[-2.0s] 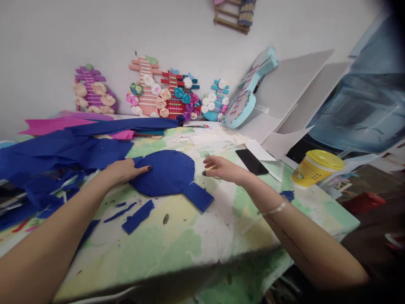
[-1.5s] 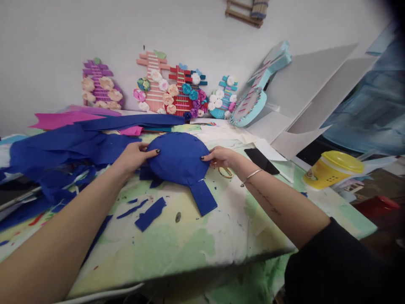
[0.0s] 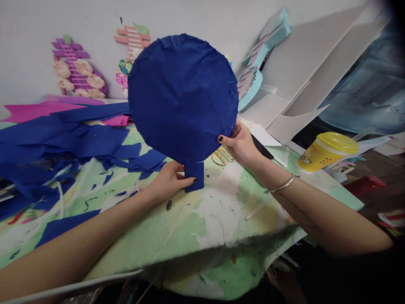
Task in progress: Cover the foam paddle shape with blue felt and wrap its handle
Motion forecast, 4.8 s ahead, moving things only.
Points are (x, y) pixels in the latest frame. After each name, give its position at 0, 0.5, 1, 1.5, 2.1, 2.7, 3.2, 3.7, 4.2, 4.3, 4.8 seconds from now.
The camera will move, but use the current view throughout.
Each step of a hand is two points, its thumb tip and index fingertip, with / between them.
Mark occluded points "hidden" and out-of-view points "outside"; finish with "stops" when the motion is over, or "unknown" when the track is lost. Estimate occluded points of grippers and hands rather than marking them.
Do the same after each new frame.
blue felt-covered paddle: (184, 101) (156, 122) (166, 139) (161, 136) (154, 134) (152, 101) (163, 90) (68, 72) (170, 193) (167, 193) (187, 150)
left hand: (197, 183)/(200, 171) (183, 156)/(181, 151) (183, 157)/(183, 155) (183, 157)/(183, 154) (178, 152)/(178, 150) (182, 162)/(179, 157) (181, 164)/(178, 168) (163, 143)/(155, 156) (149, 142)/(162, 141) (148, 136)/(163, 136) (109, 27)/(114, 21)
right hand: (216, 137)/(219, 119) (209, 151)/(210, 142) (191, 174)/(200, 152) (186, 173)/(196, 149) (195, 175)/(198, 152) (219, 170)/(215, 164) (223, 174)/(220, 168) (222, 148)/(213, 156) (205, 164)/(194, 162) (202, 179)/(193, 165) (222, 150)/(222, 136)

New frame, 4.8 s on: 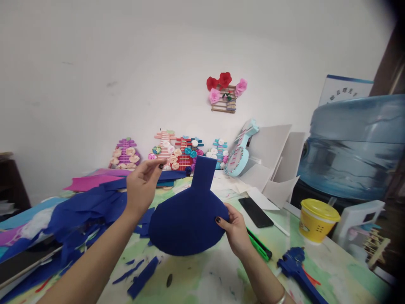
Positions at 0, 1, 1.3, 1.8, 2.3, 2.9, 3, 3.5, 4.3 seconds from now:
blue felt-covered paddle: (190, 218) (201, 210) (198, 210) (199, 208) (200, 209) (200, 207) (200, 207) (203, 203) (191, 209)
left hand: (164, 167)/(165, 161) (207, 192)/(205, 187) (207, 186)/(205, 182) (191, 167)/(192, 168) (198, 172)/(198, 168) (191, 163)/(191, 166) (189, 165)/(186, 167) (200, 197)/(200, 196) (199, 228)/(203, 218)
right hand: (214, 218)/(216, 206) (218, 220)/(217, 208) (218, 220)/(216, 208) (218, 219)/(218, 207) (219, 218)/(220, 206) (220, 217)/(220, 205) (219, 217)/(220, 205) (229, 213)/(229, 200) (293, 276)/(301, 274)

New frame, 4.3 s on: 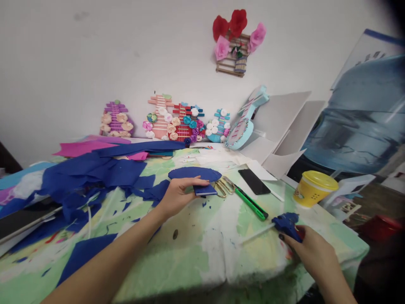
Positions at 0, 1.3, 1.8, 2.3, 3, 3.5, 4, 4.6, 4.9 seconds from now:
blue hot glue gun: (289, 227) (246, 240) (244, 240) (242, 239) (242, 238) (245, 240) (241, 240) (281, 222) (296, 227)
left hand: (205, 193)/(209, 184) (207, 201)/(207, 205) (206, 201)/(208, 205) (208, 202)/(208, 205) (208, 202)/(208, 205) (207, 201)/(208, 205) (208, 202)/(208, 205) (201, 190)/(201, 190) (190, 174)/(191, 168)
right hand: (284, 231)/(291, 230) (237, 251)/(232, 257) (235, 253)/(233, 256) (233, 253)/(231, 255) (233, 255)/(232, 256) (237, 259)/(235, 256) (233, 261)/(237, 271) (273, 235)/(278, 229) (295, 234)/(300, 232)

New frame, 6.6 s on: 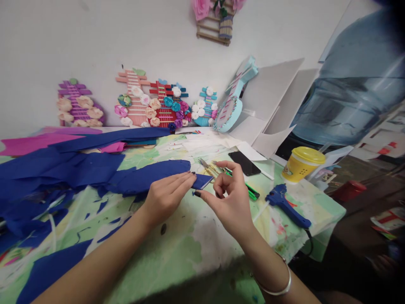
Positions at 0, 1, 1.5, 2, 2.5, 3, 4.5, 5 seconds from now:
right hand: (201, 191)/(217, 168) (209, 189)/(221, 184) (210, 202)/(198, 192) (209, 202)/(198, 193) (211, 203)/(201, 193) (209, 201)/(199, 193) (205, 193)/(202, 193) (208, 197)/(196, 192)

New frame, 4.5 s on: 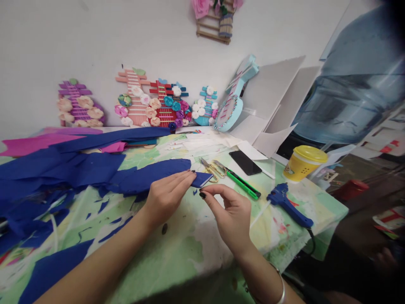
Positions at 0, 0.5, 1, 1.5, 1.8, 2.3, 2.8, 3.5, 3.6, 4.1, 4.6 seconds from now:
right hand: (207, 192)/(203, 193) (209, 196)/(197, 192) (209, 199)/(197, 196) (208, 199)/(196, 190) (238, 193)/(246, 183) (213, 181)/(212, 177) (217, 184)/(210, 177) (213, 186)/(212, 175) (206, 193)/(211, 171) (199, 192)/(205, 171) (200, 194)/(205, 179)

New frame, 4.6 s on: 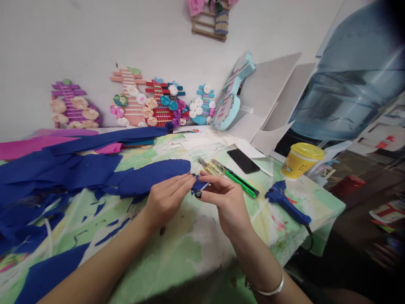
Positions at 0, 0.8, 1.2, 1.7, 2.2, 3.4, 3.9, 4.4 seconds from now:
blue felt-covered paddle: (153, 176) (153, 176) (153, 175) (154, 175) (167, 148) (189, 173) stops
left hand: (188, 191)/(198, 182) (187, 189)/(197, 180) (188, 190)/(198, 181) (187, 191)/(199, 182) (165, 143)/(168, 136) (159, 174)/(170, 161) unknown
right hand: (197, 194)/(202, 179) (198, 196)/(202, 178) (200, 195)/(204, 176) (201, 194)/(202, 179) (218, 155)/(217, 152) (213, 163)/(209, 160) stops

